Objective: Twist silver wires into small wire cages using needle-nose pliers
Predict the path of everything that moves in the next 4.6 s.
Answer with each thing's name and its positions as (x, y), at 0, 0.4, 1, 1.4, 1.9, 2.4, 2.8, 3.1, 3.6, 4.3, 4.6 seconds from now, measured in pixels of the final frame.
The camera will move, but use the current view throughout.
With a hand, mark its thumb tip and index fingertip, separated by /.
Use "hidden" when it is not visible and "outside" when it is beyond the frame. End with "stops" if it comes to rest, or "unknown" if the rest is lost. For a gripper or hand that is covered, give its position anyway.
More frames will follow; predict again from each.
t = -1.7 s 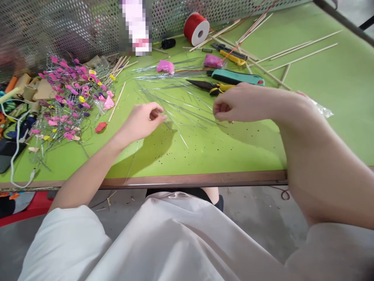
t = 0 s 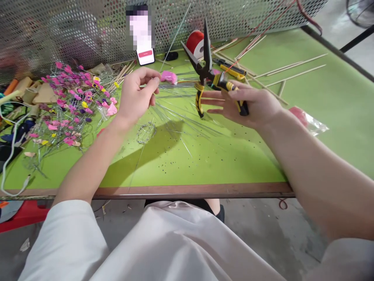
yellow and black needle-nose pliers: (212, 80) (202, 85) (198, 97) (196, 100) (194, 103) (198, 110) (198, 109) (198, 113) (198, 112) (207, 101) (211, 97)
thin silver wire: (160, 75) (157, 72) (162, 75) (166, 81) (167, 83) (173, 88) (174, 90) (175, 91) (174, 94) (178, 97) (179, 98)
left hand: (162, 72)/(162, 82) (162, 62)/(162, 76) (163, 72)/(165, 83) (161, 88)/(169, 93) (161, 91)/(168, 97) (168, 95)/(174, 105) (171, 95)/(174, 105) (172, 94)/(173, 105) (174, 96)/(172, 108) (176, 97)/(177, 103) (176, 100)/(179, 102)
right hand: (220, 98)/(215, 91) (214, 117)/(215, 102) (202, 123)/(198, 109) (199, 125)/(196, 113) (197, 126)/(190, 114) (188, 124)/(196, 114) (196, 106)/(204, 125) (196, 112)/(207, 127) (187, 115)/(209, 122) (190, 114)/(209, 107) (194, 106)/(212, 95)

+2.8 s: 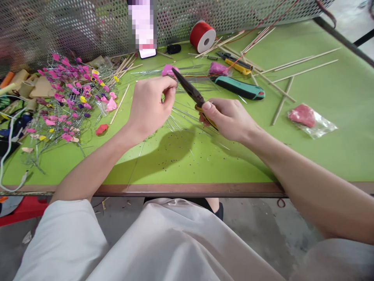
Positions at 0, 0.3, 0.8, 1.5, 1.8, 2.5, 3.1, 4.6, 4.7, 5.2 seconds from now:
yellow and black needle-nose pliers: (202, 105) (201, 108) (202, 107) (211, 96) (215, 92) (216, 94) (205, 108) (207, 106) (208, 105) (203, 106)
thin silver wire: (176, 84) (178, 84) (176, 88) (180, 92) (181, 93) (188, 89) (182, 86) (180, 94) (180, 94) (178, 91)
left hand: (173, 89)/(176, 100) (175, 88)/(176, 100) (176, 90)/(174, 103) (178, 92)/(180, 97) (179, 94)/(182, 96) (188, 91)/(188, 96) (179, 91)/(176, 94) (181, 99)/(179, 100) (180, 99)/(178, 100) (170, 97)/(178, 102)
right hand: (200, 101)/(207, 122) (200, 107)/(210, 124) (190, 110)/(212, 118) (193, 110)/(212, 103) (197, 101)/(216, 90) (203, 112)/(211, 100) (209, 108)/(207, 129) (191, 110)/(216, 115) (190, 111)/(217, 114) (194, 112)/(211, 117)

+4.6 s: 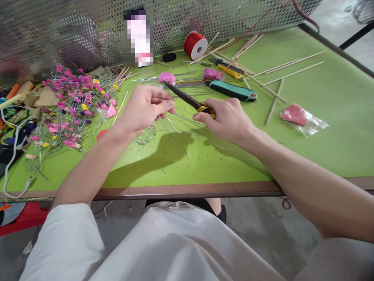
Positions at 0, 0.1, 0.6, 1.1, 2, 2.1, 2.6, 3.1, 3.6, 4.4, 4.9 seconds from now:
yellow and black needle-nose pliers: (200, 109) (202, 109) (198, 110) (194, 113) (193, 114) (193, 115) (194, 111) (194, 109) (195, 111) (196, 105) (192, 98)
thin silver wire: (175, 99) (174, 99) (173, 96) (171, 96) (172, 94) (172, 93) (173, 87) (171, 85) (173, 95) (176, 91) (168, 82)
left hand: (176, 104)/(174, 105) (175, 104)/(172, 105) (166, 102)/(173, 107) (165, 100)/(162, 110) (169, 96)/(165, 108) (168, 96)/(163, 107) (167, 93)/(172, 98) (165, 93)/(169, 102) (169, 97)/(172, 106) (175, 95)/(177, 99) (164, 90)/(167, 98)
right hand: (185, 114)/(210, 118) (185, 115)/(211, 116) (189, 116)/(206, 120) (184, 118)/(203, 125) (183, 113)/(197, 131) (187, 112)/(194, 130) (188, 108)/(197, 128) (183, 112)/(202, 127) (182, 112)/(205, 124) (182, 109)/(205, 116) (176, 91)/(197, 111)

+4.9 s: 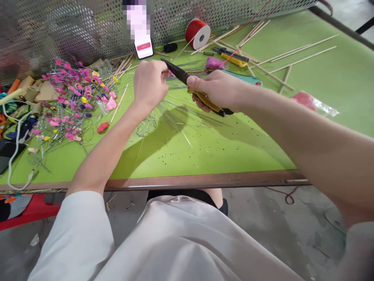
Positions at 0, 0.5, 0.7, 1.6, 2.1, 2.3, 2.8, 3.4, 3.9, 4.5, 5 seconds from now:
yellow and black needle-nose pliers: (194, 86) (202, 75) (204, 82) (207, 72) (200, 86) (198, 85) (202, 80) (205, 79) (211, 69) (206, 81) (198, 82)
thin silver wire: (169, 69) (174, 53) (171, 70) (172, 54) (172, 62) (172, 65) (174, 64) (176, 65) (177, 63) (169, 71) (173, 72)
left hand: (165, 79)/(168, 87) (169, 61)/(173, 69) (169, 69)/(169, 79) (171, 50)/(173, 68) (173, 60)/(170, 78) (173, 67)/(171, 78) (170, 68)/(169, 79) (173, 70)/(176, 80) (172, 69)/(174, 83) (166, 73)/(161, 86) (171, 80)/(171, 91)
right hand: (178, 78)/(199, 100) (189, 81)/(214, 89) (194, 91)/(208, 91) (188, 78)/(218, 79) (185, 76)/(202, 102) (184, 79)/(206, 102) (191, 86)/(210, 92) (196, 83)/(214, 89) (195, 84)/(211, 79) (191, 95)/(216, 88) (186, 91)/(208, 94)

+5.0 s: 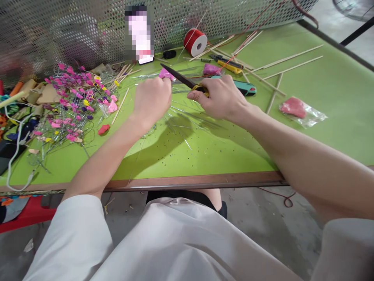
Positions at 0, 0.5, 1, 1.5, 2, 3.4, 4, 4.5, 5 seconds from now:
yellow and black needle-nose pliers: (196, 87) (196, 85) (198, 88) (199, 81) (193, 88) (193, 84) (198, 89) (196, 99) (194, 104)
thin silver wire: (172, 77) (170, 69) (169, 74) (176, 64) (167, 67) (172, 57) (141, 40) (157, 60) (173, 81)
left hand: (170, 85)/(170, 96) (173, 77)/(170, 90) (165, 79)/(164, 84) (176, 68)/(172, 78) (167, 72)/(163, 80) (178, 66)/(178, 86) (150, 37)/(156, 51) (156, 65)/(162, 68) (173, 85)/(171, 87)
right hand: (184, 95)/(206, 98) (187, 88)/(206, 101) (188, 94)/(208, 98) (186, 88)/(201, 97) (190, 89)/(199, 107) (185, 86)/(196, 101) (187, 94)/(205, 100) (186, 110)/(202, 105) (185, 114)/(202, 107)

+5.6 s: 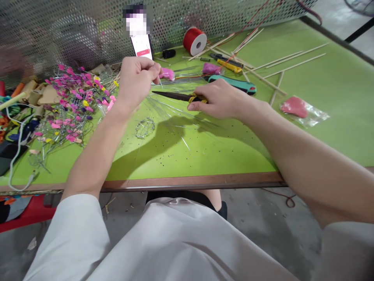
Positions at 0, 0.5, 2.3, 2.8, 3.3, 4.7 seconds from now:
yellow and black needle-nose pliers: (193, 98) (195, 95) (214, 101) (214, 101) (214, 101) hidden
thin silver wire: (158, 74) (150, 69) (178, 117) (174, 94) (173, 94) (176, 90)
short silver wire piece: hidden hidden (184, 127) (185, 127) (184, 128) (187, 94)
left hand: (161, 65)/(161, 82) (173, 57)/(172, 70) (182, 115)/(181, 120) (176, 101)/(177, 105) (177, 99)/(176, 104) (174, 93)/(179, 89)
right hand: (183, 108)/(200, 105) (200, 107)/(207, 98) (210, 137)/(214, 137) (197, 141)/(201, 137) (188, 126)/(198, 129) (189, 97)/(191, 103)

